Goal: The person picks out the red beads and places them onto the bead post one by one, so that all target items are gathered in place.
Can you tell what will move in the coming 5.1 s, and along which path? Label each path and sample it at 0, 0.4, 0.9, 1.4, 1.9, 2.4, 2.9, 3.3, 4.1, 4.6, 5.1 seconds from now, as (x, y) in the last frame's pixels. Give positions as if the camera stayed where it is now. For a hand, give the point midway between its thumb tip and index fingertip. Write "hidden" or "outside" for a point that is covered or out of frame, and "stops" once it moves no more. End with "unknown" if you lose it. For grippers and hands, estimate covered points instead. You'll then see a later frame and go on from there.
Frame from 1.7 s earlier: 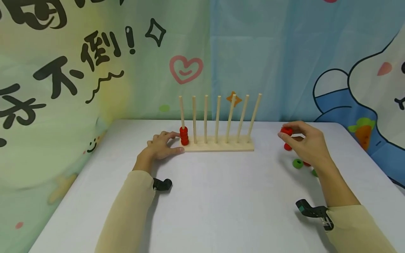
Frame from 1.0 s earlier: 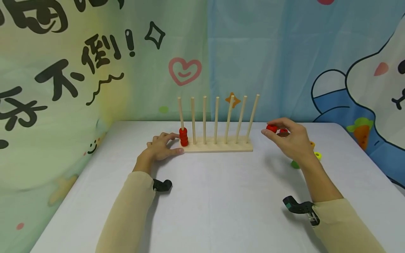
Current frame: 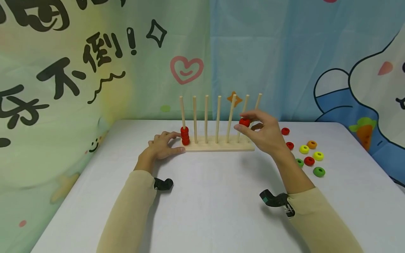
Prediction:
red bead: (244, 123) (230, 121) (215, 116) (198, 108) (187, 99) (181, 95) (184, 125) stops
right hand: (242, 122) (228, 121) (214, 117) (199, 109) (186, 98) (181, 94) (182, 95) (184, 100) (190, 115) (204, 123) (221, 126)

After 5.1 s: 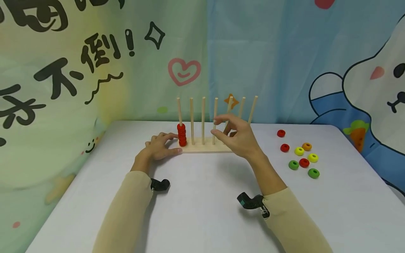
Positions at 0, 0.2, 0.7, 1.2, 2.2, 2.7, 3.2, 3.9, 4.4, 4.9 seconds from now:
right hand: (218, 127) (224, 130) (242, 134) (257, 138) (284, 147) (300, 147) (306, 153) (303, 164) (302, 165) (304, 157)

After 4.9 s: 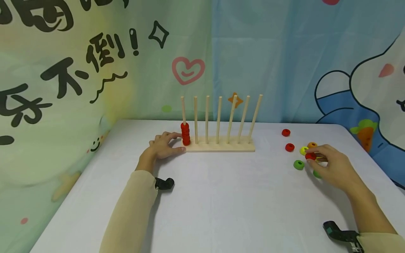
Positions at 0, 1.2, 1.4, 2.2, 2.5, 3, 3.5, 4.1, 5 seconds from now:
red bead: (311, 156) (293, 149) (287, 146) (264, 140) (258, 139) (251, 135) (244, 127) (227, 122) (209, 116)
right hand: (309, 157) (291, 150) (285, 147) (263, 141) (256, 139) (249, 136) (244, 128) (227, 124) (209, 118)

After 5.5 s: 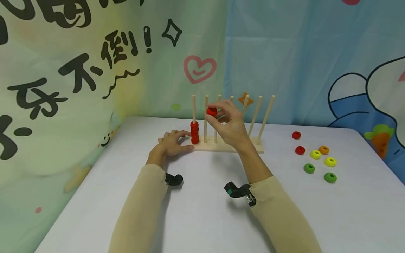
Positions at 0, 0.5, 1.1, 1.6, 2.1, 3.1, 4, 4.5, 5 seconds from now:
red bead: (212, 112) (201, 106) (196, 97) (195, 95) (193, 111) (194, 120) stops
right hand: (212, 113) (202, 107) (196, 98) (196, 96) (195, 96) (218, 120) (245, 138) (258, 138) (269, 137)

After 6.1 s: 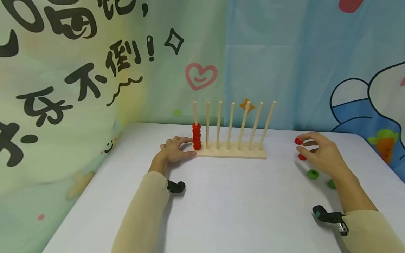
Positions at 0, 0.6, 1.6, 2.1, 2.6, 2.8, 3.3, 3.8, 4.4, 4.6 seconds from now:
red bead: (302, 156) (302, 156) (301, 157) (305, 153) (305, 152) (303, 152) (300, 153) (295, 154) (282, 150) (278, 148)
right hand: (299, 142) (300, 148) (299, 156) (300, 152) (299, 153) (300, 153) (295, 154) (289, 154) (278, 149) (273, 147)

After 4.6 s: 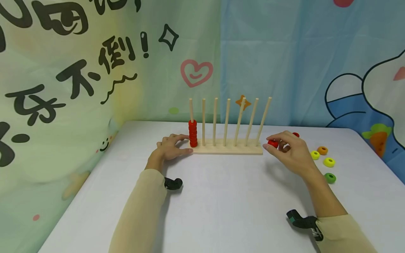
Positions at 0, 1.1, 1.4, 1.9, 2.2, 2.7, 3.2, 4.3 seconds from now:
red bead: (273, 144) (251, 130) (242, 124) (233, 121) (231, 120) (219, 119) (208, 117) (193, 102)
right hand: (269, 143) (248, 131) (240, 125) (231, 122) (229, 120) (219, 121) (209, 118) (196, 103)

